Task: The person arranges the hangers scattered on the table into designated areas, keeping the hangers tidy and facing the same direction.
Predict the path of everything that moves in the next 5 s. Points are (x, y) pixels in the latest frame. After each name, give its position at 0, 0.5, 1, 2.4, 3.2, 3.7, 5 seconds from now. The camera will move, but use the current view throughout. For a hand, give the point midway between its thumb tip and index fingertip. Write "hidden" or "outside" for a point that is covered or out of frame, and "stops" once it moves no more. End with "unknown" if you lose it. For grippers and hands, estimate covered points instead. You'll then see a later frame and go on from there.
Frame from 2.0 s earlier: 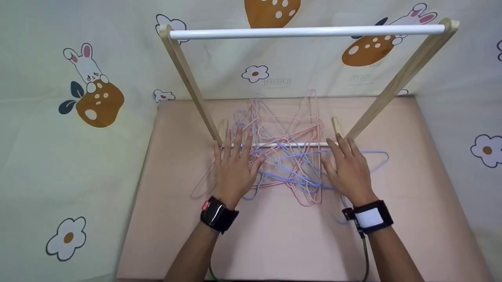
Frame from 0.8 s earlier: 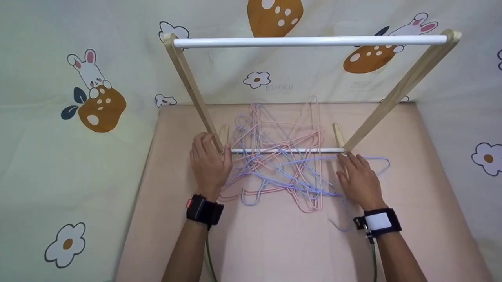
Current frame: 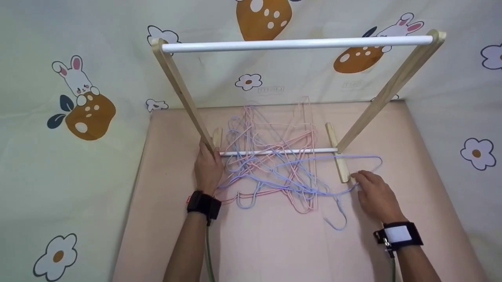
blue wire hanger: (329, 172) (330, 174) (334, 184) (371, 131) (396, 109) (419, 113) (392, 88)
right hand: (354, 185) (352, 192) (357, 199) (401, 128) (431, 109) (471, 112) (428, 82)

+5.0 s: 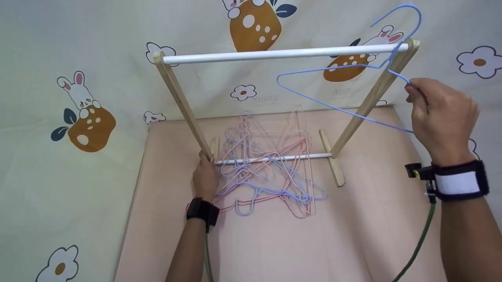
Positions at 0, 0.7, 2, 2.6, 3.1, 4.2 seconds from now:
blue wire hanger: (376, 92) (367, 103) (355, 106) stops
right hand: (408, 86) (392, 102) (353, 125) (282, 184) (279, 191) (287, 185)

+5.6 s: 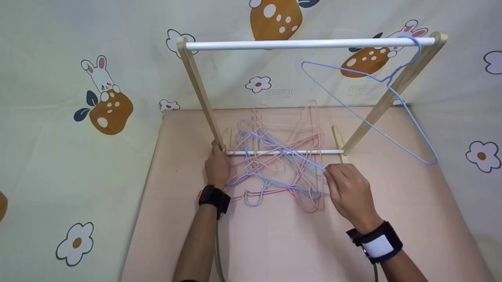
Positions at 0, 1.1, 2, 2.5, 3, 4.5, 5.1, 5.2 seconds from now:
blue wire hanger: (289, 158) (326, 133) (336, 130) (322, 134) (325, 134) (370, 98) (374, 99) (377, 98)
right hand: (323, 175) (387, 166) (378, 159) (360, 168) (364, 166) (423, 144) stops

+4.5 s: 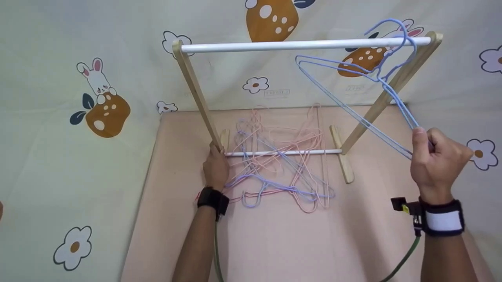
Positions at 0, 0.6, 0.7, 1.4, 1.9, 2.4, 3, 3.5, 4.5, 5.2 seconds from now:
right hand: (420, 144) (417, 142) (420, 142) (415, 145) (419, 136) (384, 144) (293, 177) (283, 189) (292, 186) (303, 187)

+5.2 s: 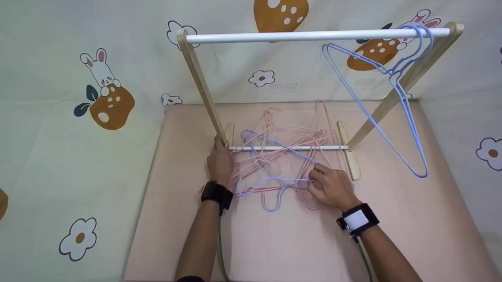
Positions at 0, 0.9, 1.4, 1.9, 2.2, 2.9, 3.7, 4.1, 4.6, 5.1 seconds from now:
blue notched wire hanger: (282, 164) (298, 162) (307, 157) (328, 135) (328, 133) (332, 119) (356, 93) (362, 96) (369, 94) (368, 95)
right hand: (309, 184) (332, 175) (349, 171) (369, 167) (367, 165) (367, 159) (395, 140) (399, 136) (407, 129) (408, 126)

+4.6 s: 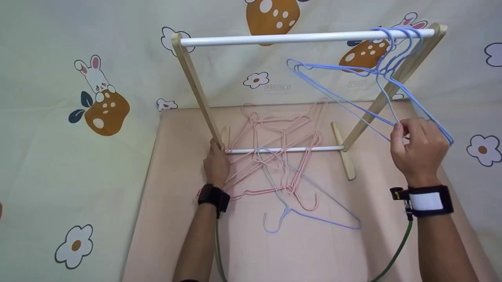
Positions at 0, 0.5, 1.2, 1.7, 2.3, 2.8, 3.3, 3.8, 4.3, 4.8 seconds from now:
right hand: (399, 127) (400, 125) (400, 127) (407, 124) (404, 127) (392, 133) (348, 157) (321, 185) (312, 210) (318, 216)

